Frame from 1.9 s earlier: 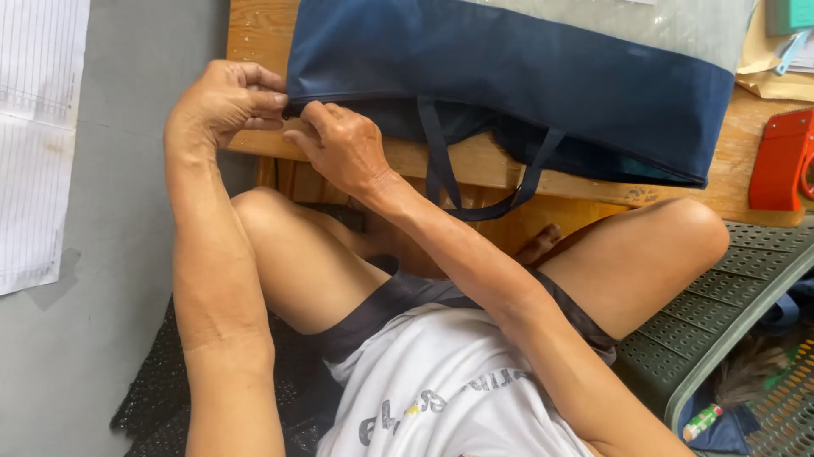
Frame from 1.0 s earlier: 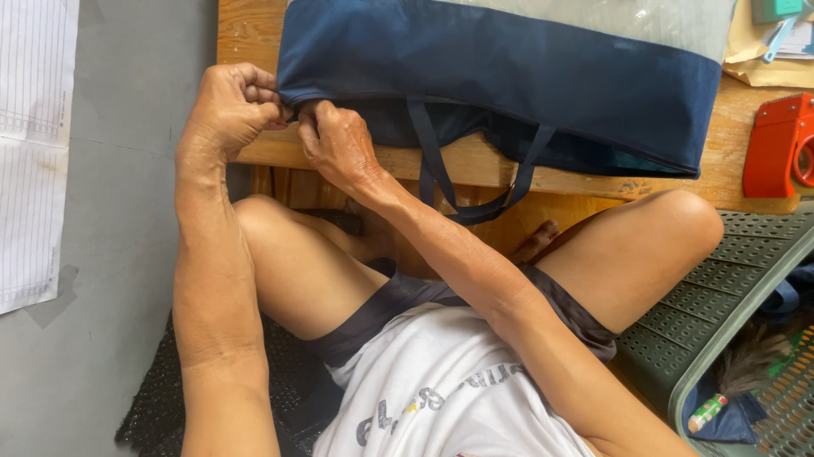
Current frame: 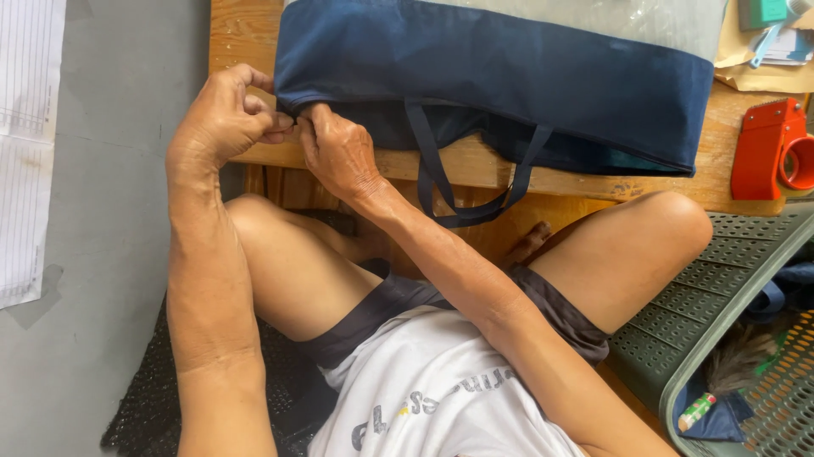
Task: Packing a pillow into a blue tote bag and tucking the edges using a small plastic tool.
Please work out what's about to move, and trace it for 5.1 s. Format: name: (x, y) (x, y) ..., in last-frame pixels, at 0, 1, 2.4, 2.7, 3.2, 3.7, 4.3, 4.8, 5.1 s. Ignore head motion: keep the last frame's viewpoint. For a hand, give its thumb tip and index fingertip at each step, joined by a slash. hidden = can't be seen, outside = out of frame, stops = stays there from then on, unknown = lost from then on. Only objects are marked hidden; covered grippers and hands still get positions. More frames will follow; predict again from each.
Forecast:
left hand: (284, 121)/(279, 93) (262, 98)/(245, 82) (376, 87)/(367, 101) (369, 90)/(370, 117) (382, 91)/(382, 110) (386, 90)/(383, 107) (390, 95)/(386, 107) (384, 94)/(382, 106) (388, 87)/(380, 100)
right hand: (307, 123)/(312, 123) (403, 128)/(400, 144) (386, 106)/(395, 116) (380, 111)/(386, 126) (384, 112)/(391, 123) (389, 110)/(396, 112) (392, 108)/(401, 102) (393, 110)/(397, 113) (441, 121)/(441, 129)

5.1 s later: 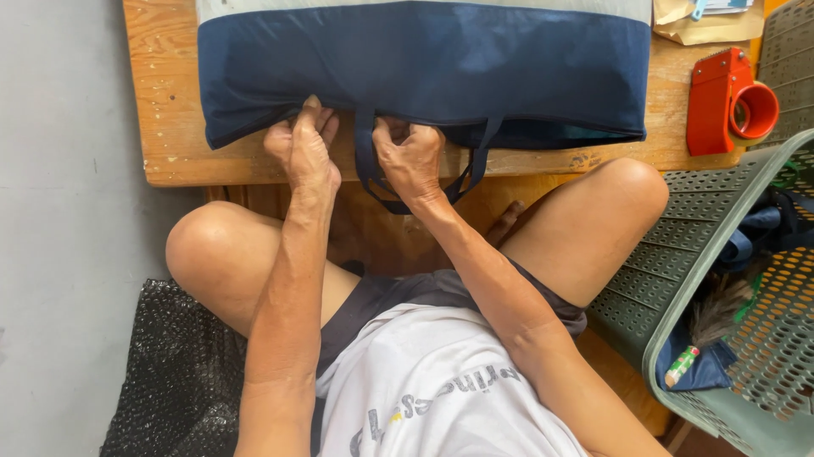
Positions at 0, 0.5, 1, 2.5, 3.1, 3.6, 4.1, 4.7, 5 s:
blue and clear tote bag with pillow: (424, 56) (410, 56) (404, 56) (414, 46) (427, 43) stops
left hand: (319, 95)/(315, 109) (303, 94)/(293, 106) (300, 89)/(277, 111) (480, 79)/(459, 100) (482, 84)/(463, 107) (477, 82)/(475, 99) (480, 87)/(476, 101) (494, 88)/(480, 88) (495, 90)/(479, 80)
right hand: (379, 124)/(382, 132) (473, 123)/(472, 132) (452, 152)/(474, 138) (496, 111)/(489, 111) (490, 107)/(499, 107) (495, 100)/(495, 102) (499, 106)/(493, 111) (496, 113)/(492, 119) (520, 115)/(514, 121)

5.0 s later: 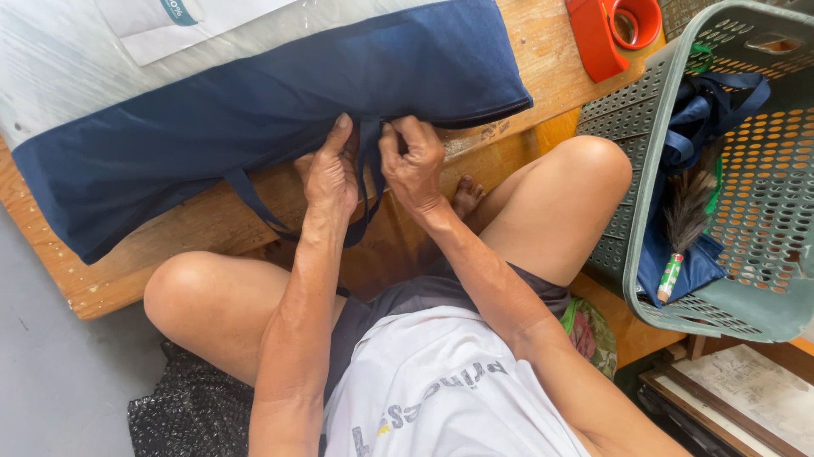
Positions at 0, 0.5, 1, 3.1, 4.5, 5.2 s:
blue and clear tote bag with pillow: (261, 91) (271, 86) (253, 84) (234, 60) (269, 72) (280, 67)
teal plastic brush: hidden hidden hidden outside (506, 128) (552, 71)
left hand: (354, 114)/(336, 108) (351, 118)/(336, 116) (355, 134)/(350, 143) (132, 97)/outside (410, 105)/(436, 97) (410, 109)/(439, 94)
right hand: (390, 126)/(388, 134) (536, 110)/(530, 117) (507, 29)/outside outside (520, 139)/(507, 103) (549, 92)/(567, 45)

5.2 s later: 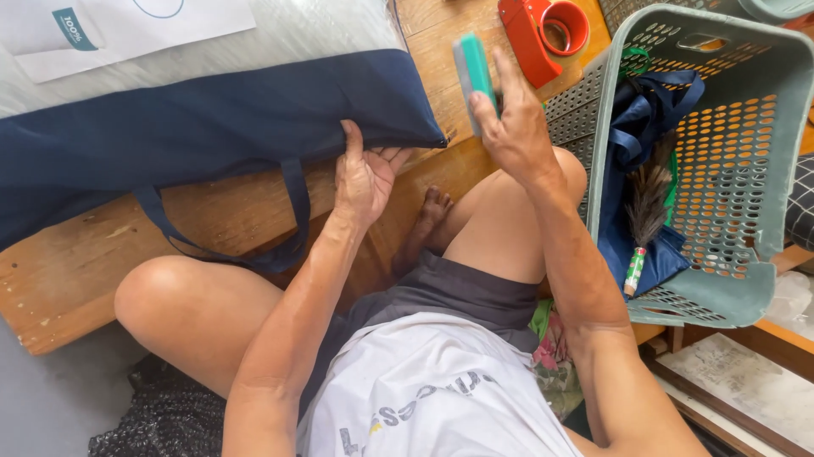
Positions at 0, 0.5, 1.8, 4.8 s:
teal plastic brush: (476, 79) (418, 152) (395, 80) (335, 49)
left hand: (343, 123)/(378, 108) (340, 119)/(388, 107) (325, 128)/(343, 108) (100, 50)/outside
right hand: (474, 98)/(487, 54) (437, 156)/(413, 129) (393, 98)/(413, 77) (342, 72)/(350, 22)

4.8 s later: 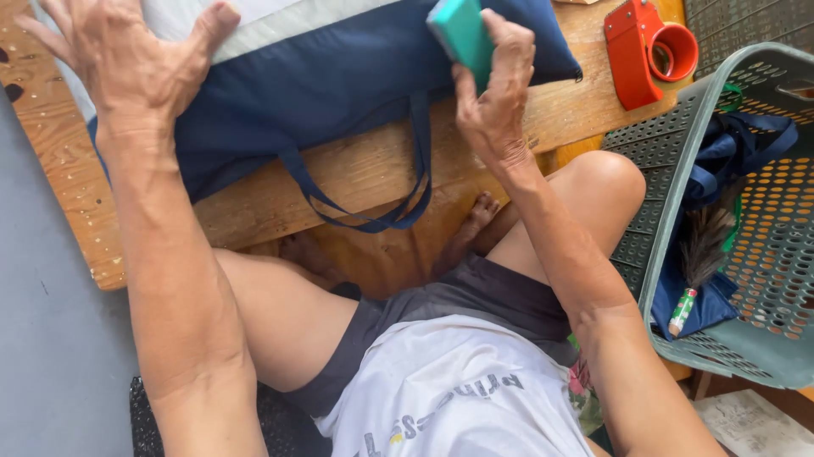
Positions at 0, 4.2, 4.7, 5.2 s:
teal plastic brush: (464, 38) (162, 227) (158, 231) (191, 145)
right hand: (462, 62)/(490, 13) (192, 188)/(183, 176) (211, 225)/(170, 217) (216, 158)/(184, 126)

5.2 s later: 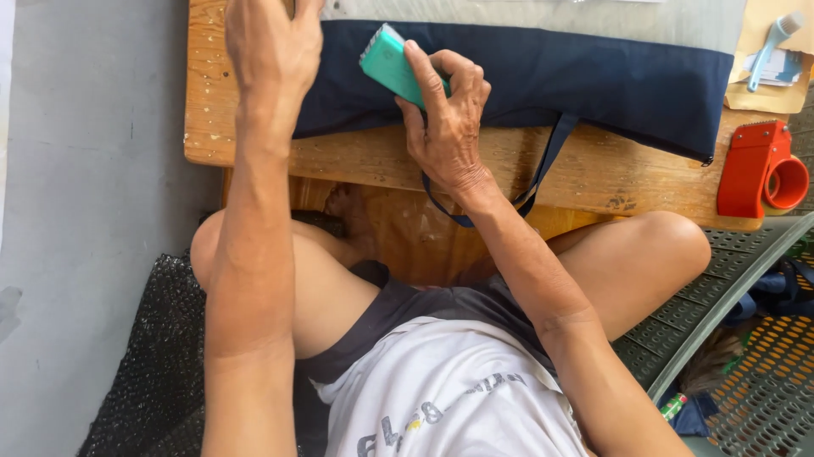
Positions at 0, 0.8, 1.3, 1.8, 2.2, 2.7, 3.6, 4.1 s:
blue and clear tote bag with pillow: hidden (539, 56) (523, 55) (527, 47) (519, 44) (500, 49) (501, 64) (506, 65)
teal plastic brush: (399, 67) (491, 92) (297, 102) (249, 75) (260, 91) (273, 109) (311, 191) (311, 180)
right hand: (403, 90)/(415, 48) (464, 113)/(510, 79) (331, 112)/(297, 93) (289, 77)/(285, 87) (278, 131)/(270, 128) (307, 143)/(290, 102) (327, 201)/(314, 155) (332, 181)/(316, 149)

